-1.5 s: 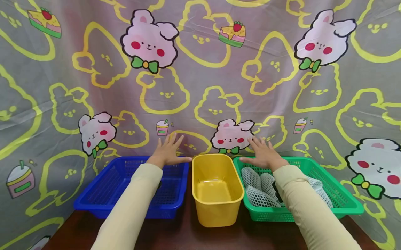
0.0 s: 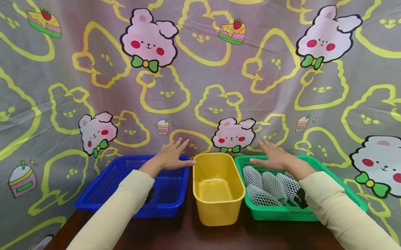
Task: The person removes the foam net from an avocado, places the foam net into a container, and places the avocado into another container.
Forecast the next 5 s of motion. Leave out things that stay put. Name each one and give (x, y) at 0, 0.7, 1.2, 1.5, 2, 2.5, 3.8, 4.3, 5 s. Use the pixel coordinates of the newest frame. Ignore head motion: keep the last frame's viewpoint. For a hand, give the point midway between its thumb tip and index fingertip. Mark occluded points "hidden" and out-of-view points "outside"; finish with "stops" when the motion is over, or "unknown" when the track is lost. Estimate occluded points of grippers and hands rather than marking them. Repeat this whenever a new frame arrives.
left hand: (191, 151) (203, 163) (222, 180) (239, 195) (251, 218) (254, 222) (255, 210) stops
right hand: (254, 151) (264, 158) (268, 167) (266, 171) (262, 180) (260, 192) unknown

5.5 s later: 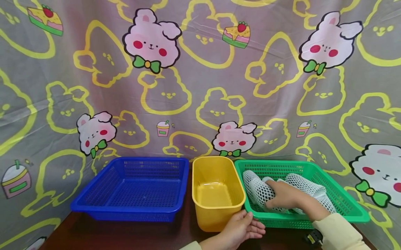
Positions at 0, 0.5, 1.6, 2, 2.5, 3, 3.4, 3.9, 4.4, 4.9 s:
dark green avocado: (266, 194) (266, 193) (265, 204) (255, 220) (238, 235) (228, 242) (221, 246) stops
white foam net sleeve: (263, 192) (262, 191) (260, 201) (250, 217) (234, 233) (224, 240) (218, 245) (216, 244) (217, 242) (219, 242)
left hand: (255, 217) (254, 218) (242, 225) (230, 227) (215, 226) (204, 229) (201, 239) (202, 238) (207, 242) (207, 245)
right hand: (266, 194) (263, 194) (258, 204) (248, 221) (232, 235) (223, 244) (216, 249) (216, 248) (215, 246) (222, 243)

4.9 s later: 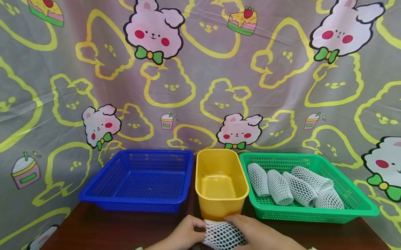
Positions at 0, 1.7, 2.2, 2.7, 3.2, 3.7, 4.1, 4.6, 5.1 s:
dark green avocado: (225, 236) (227, 238) (225, 237) (221, 237) (215, 236) (211, 235) (207, 233) (203, 231) (200, 228)
white foam net sleeve: (223, 235) (225, 235) (224, 235) (224, 235) (224, 235) (223, 235) (225, 234) (232, 231) (242, 226)
right hand: (226, 236) (229, 241) (229, 239) (231, 241) (233, 241) (234, 241) (237, 239) (245, 236) (256, 232)

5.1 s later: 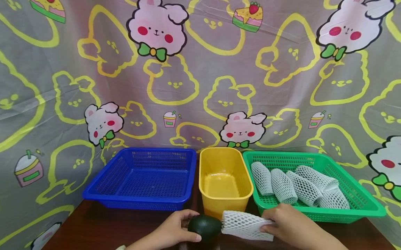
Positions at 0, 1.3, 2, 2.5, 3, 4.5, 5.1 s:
white foam net sleeve: (247, 226) (239, 169) (230, 166) (228, 169) (225, 171) (226, 182) (224, 189)
right hand: (261, 232) (248, 178) (239, 172) (232, 173) (231, 176) (227, 184) (227, 181)

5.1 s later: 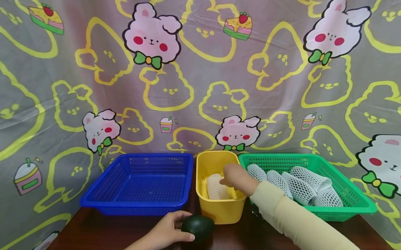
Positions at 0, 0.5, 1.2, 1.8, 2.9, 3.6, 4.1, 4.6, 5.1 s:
dark green avocado: (197, 228) (195, 225) (185, 219) (169, 197) (151, 182) (142, 185) (133, 187) (124, 189) (126, 189)
left hand: (193, 228) (191, 226) (181, 219) (163, 197) (147, 182) (139, 185) unknown
right hand: (223, 184) (225, 179) (210, 181) (193, 197) (178, 215) (179, 205) stops

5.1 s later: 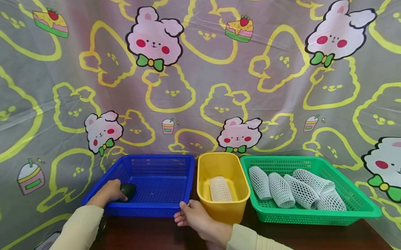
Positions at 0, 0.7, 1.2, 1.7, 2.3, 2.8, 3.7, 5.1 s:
left hand: (122, 195) (121, 193) (121, 189) (122, 185) (133, 184) (146, 186) (178, 200) (235, 228)
right hand: (180, 207) (179, 207) (180, 207) (180, 208) (183, 215) (188, 217) (210, 205) (257, 175)

